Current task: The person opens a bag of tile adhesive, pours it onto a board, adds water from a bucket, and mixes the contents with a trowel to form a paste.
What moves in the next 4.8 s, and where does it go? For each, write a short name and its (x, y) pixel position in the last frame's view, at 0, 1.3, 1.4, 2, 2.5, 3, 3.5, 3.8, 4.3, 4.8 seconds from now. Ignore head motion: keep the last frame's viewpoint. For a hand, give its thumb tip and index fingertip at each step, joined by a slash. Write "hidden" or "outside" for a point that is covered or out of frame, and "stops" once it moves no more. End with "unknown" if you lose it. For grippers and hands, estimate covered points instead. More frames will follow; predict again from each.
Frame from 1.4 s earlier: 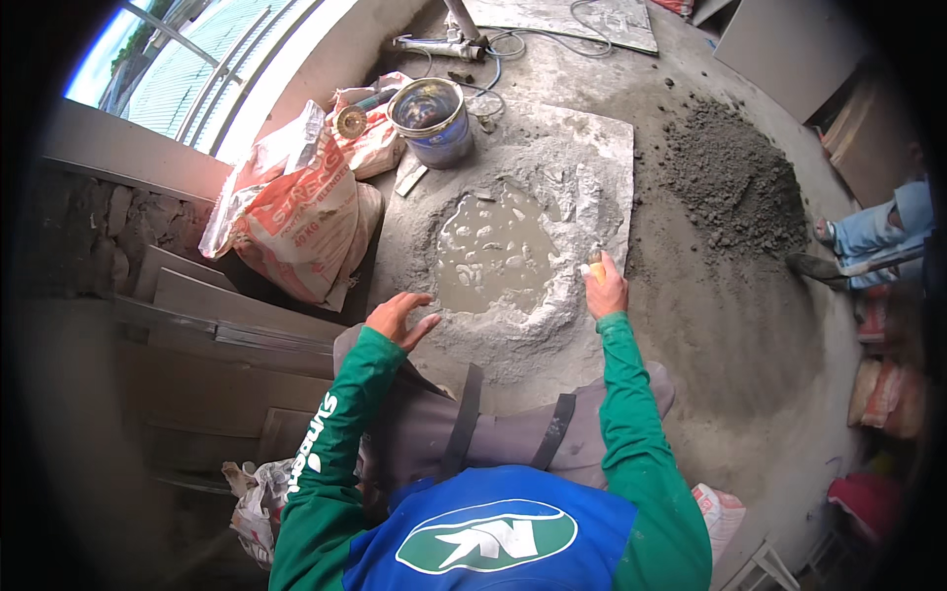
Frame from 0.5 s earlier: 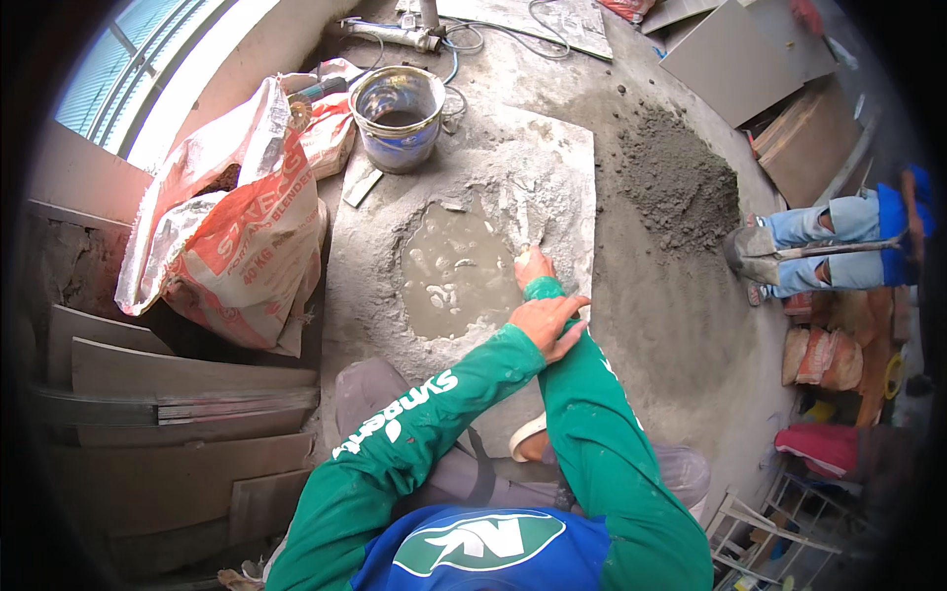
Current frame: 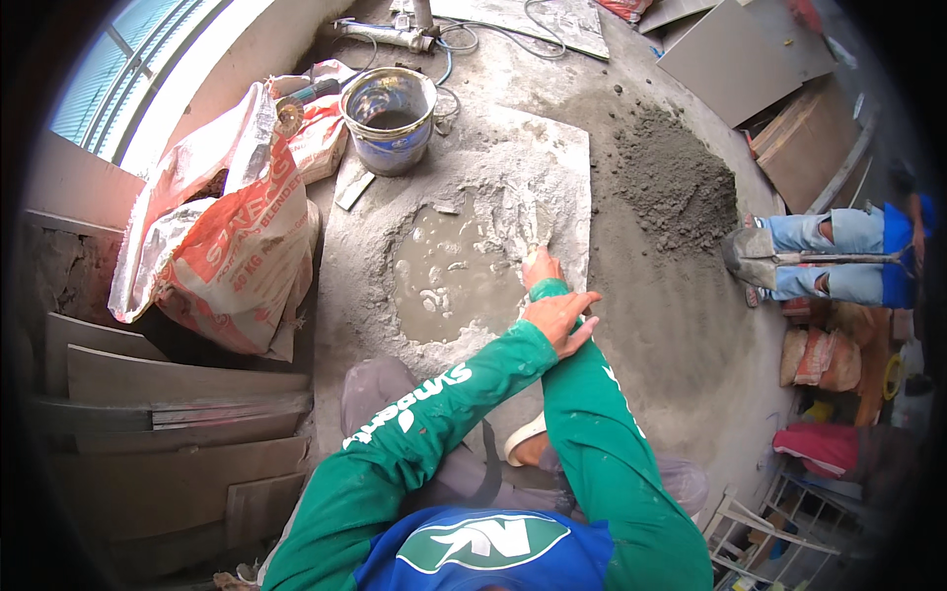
metal trowel with yellow handle: (531, 229) (496, 243) (509, 243) (507, 260) (529, 266) (538, 284) (531, 257) (523, 286) (518, 271) (499, 263)
left hand: (591, 325)/(595, 301) (566, 316)/(568, 286) (565, 312)/(566, 283) (567, 321)/(569, 292) (560, 321)/(562, 292) (574, 336)/(576, 308) (573, 345)/(578, 319) (571, 341)/(576, 312) (575, 342)/(579, 312) (559, 315)/(566, 289)
right hand: (527, 267)/(537, 258) (520, 278)/(523, 270) (534, 277)/(535, 267) (515, 308)/(517, 288) (509, 315)/(513, 294) (502, 314)/(514, 296) (522, 290)/(540, 286) (518, 315)/(534, 298) (509, 294)/(520, 279) (499, 286)/(505, 276)

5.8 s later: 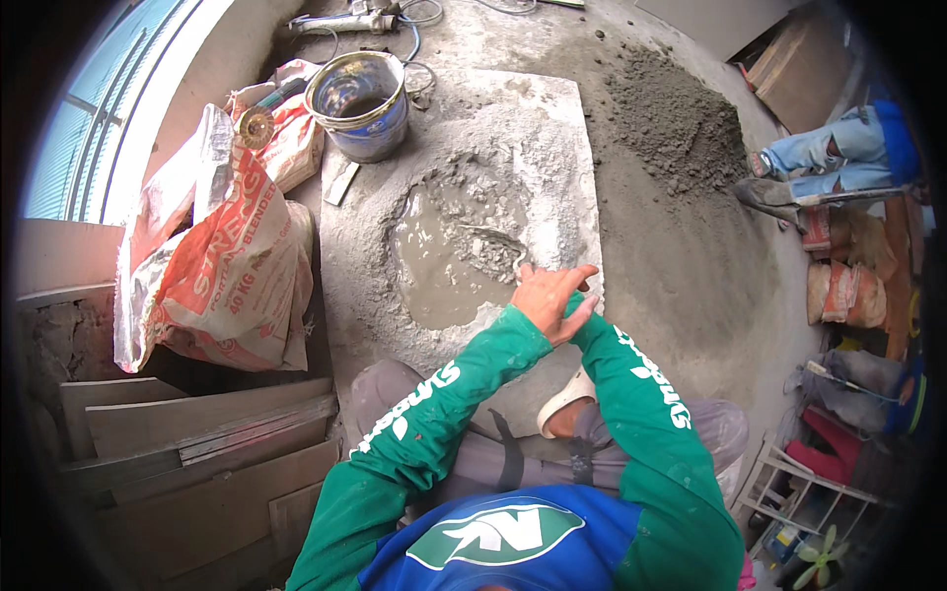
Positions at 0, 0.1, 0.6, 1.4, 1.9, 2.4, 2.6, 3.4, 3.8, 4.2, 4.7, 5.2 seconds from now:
metal trowel with yellow handle: (503, 244) (511, 234) (524, 249) (498, 230) (513, 216) (512, 264) (501, 261) (520, 214) (508, 274) (519, 264) (506, 252) (490, 244)
left hand: (587, 302)/(591, 271) (587, 296)/(589, 264) (595, 303)/(597, 272) (587, 304)/(587, 272) (589, 311)/(589, 279) (610, 328)/(611, 293) (612, 324)/(613, 290) (593, 308)/(591, 276) (607, 326)/(607, 290) (602, 319)/(602, 284) (611, 336)/(613, 297) (631, 341)/(635, 305)
right hand: (531, 294)/(533, 283) (545, 279)/(548, 267) (552, 316)/(559, 292) (514, 250)/(530, 242) (526, 246)/(540, 240) (510, 292)/(519, 297) (500, 302)/(518, 301) (539, 248)/(549, 236) (527, 312)/(537, 301) (527, 308)/(539, 296) (526, 295)/(537, 282) (520, 292)/(530, 281)

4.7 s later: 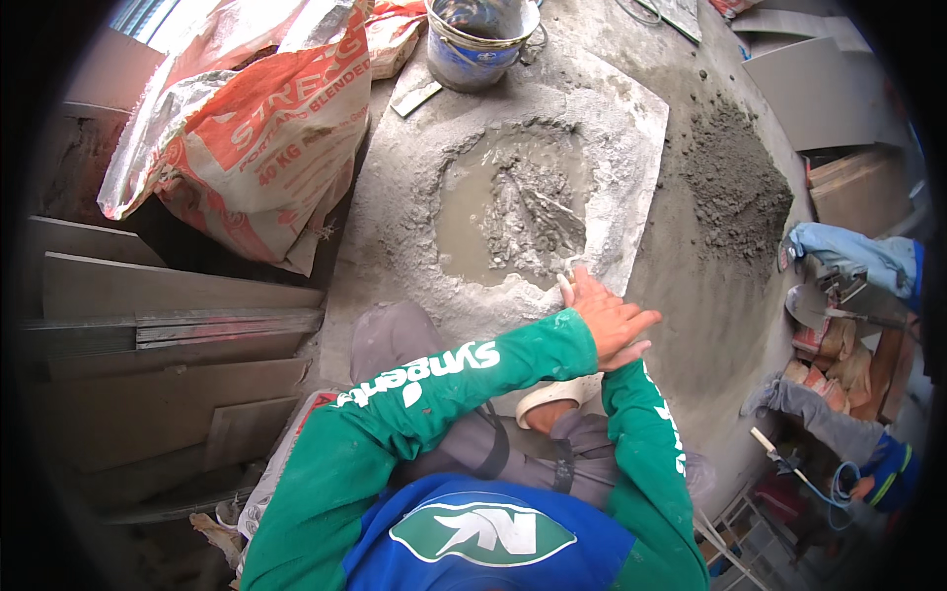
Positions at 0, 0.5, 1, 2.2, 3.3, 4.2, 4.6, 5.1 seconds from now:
metal trowel with yellow handle: (552, 230) (539, 218) (521, 215) (546, 235) (548, 219) (537, 220) (561, 227) (515, 271)
blue plastic bucket: (479, 35) (479, 35) (479, 35) (479, 35) (479, 35) (486, 28) (505, 105) (481, 224)
left hand: (640, 351)/(655, 316) (651, 363)/(667, 331) (628, 402)/(644, 365) (590, 468)/(610, 425) (590, 462)/(608, 417) (463, 64)/(470, 60) (461, 160)/(458, 157) (481, 291)/(480, 280)
right hand: (556, 279)/(570, 271) (550, 275)/(562, 268) (542, 257)/(554, 247) (565, 261)/(574, 251) (558, 263)/(568, 252) (536, 252)/(548, 252) (547, 251)/(550, 253) (516, 279)/(514, 278)

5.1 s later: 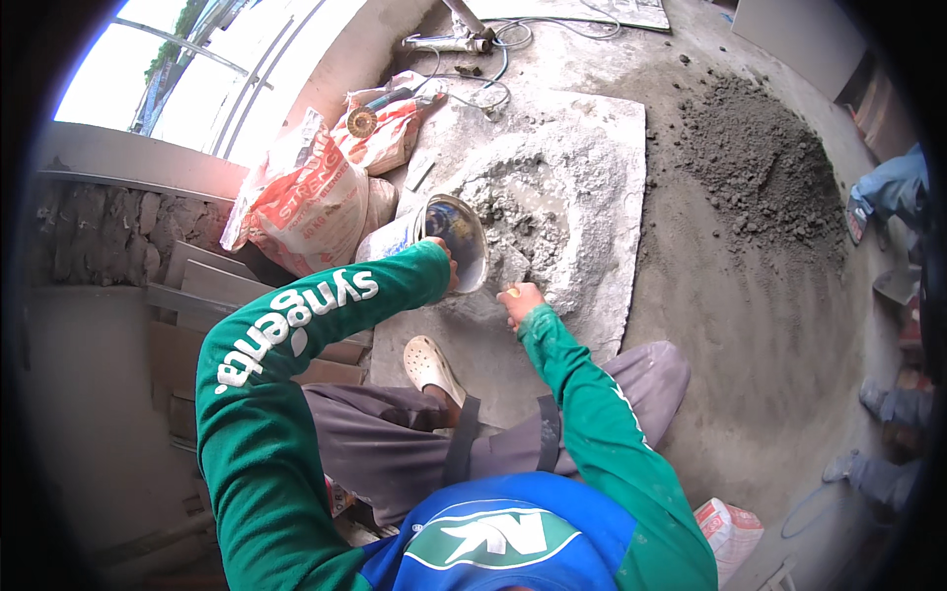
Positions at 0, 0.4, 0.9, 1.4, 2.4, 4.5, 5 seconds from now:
metal trowel with yellow handle: (500, 290) (497, 292) (495, 297) (523, 274) (503, 233) (557, 213) (541, 235)
blue plastic bucket: (429, 247) (437, 260) (441, 264) (442, 262) (427, 107) (417, 119) (417, 119)
left hand: (425, 290)/(431, 285) (419, 306)/(441, 299) (425, 305)/(443, 298) (419, 298)/(428, 290) (423, 130)/(429, 125) (425, 408)/(417, 355) (433, 411)/(424, 354)
right hand: (499, 295)/(504, 296) (502, 298)/(506, 299) (499, 298)/(505, 301) (519, 301)/(527, 293) (520, 268)/(520, 258) (567, 241)/(581, 236) (555, 260)/(567, 251)

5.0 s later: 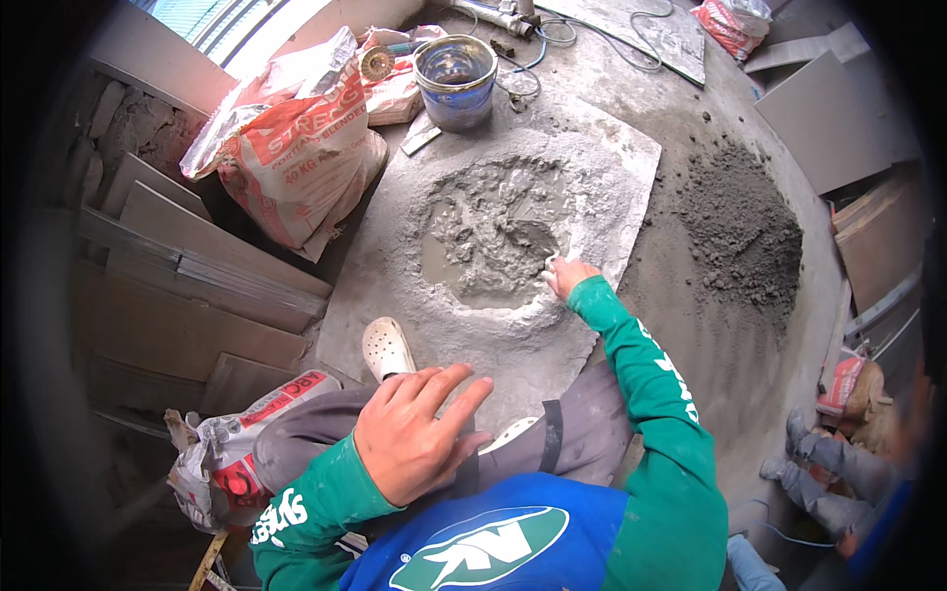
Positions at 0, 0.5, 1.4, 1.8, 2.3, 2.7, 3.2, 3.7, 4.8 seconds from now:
metal trowel with yellow handle: (537, 241) (514, 243) (495, 275) (506, 275) (443, 247) (461, 261) (484, 246) (511, 259) (548, 247)
right hand: (546, 270)/(557, 263) (527, 277)/(538, 268) (514, 306)/(528, 298) (514, 293)/(525, 293) (454, 258)/(456, 277) (475, 273)/(475, 292) (492, 262)/(488, 280) (517, 277)/(512, 295) (554, 268)/(557, 264)

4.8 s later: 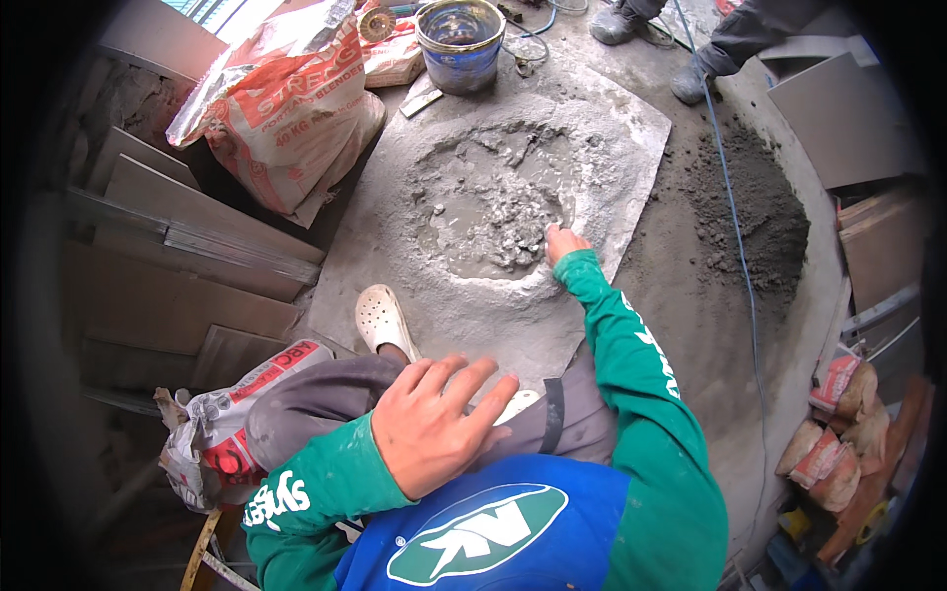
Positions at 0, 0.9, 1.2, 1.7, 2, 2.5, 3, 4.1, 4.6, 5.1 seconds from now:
metal trowel with yellow handle: (550, 216) (510, 217) (549, 190) (510, 258) (506, 195) (522, 242) (544, 211) (614, 184) (604, 105) (597, 149)
right hand: (556, 238)/(559, 234) (528, 240)/(539, 234) (558, 205)/(574, 201) (525, 281)/(538, 275) (529, 218)/(539, 216) (539, 261)/(552, 252) (559, 229)/(572, 226) (613, 210)/(626, 211) (609, 136)/(617, 134) (609, 185)/(619, 177)

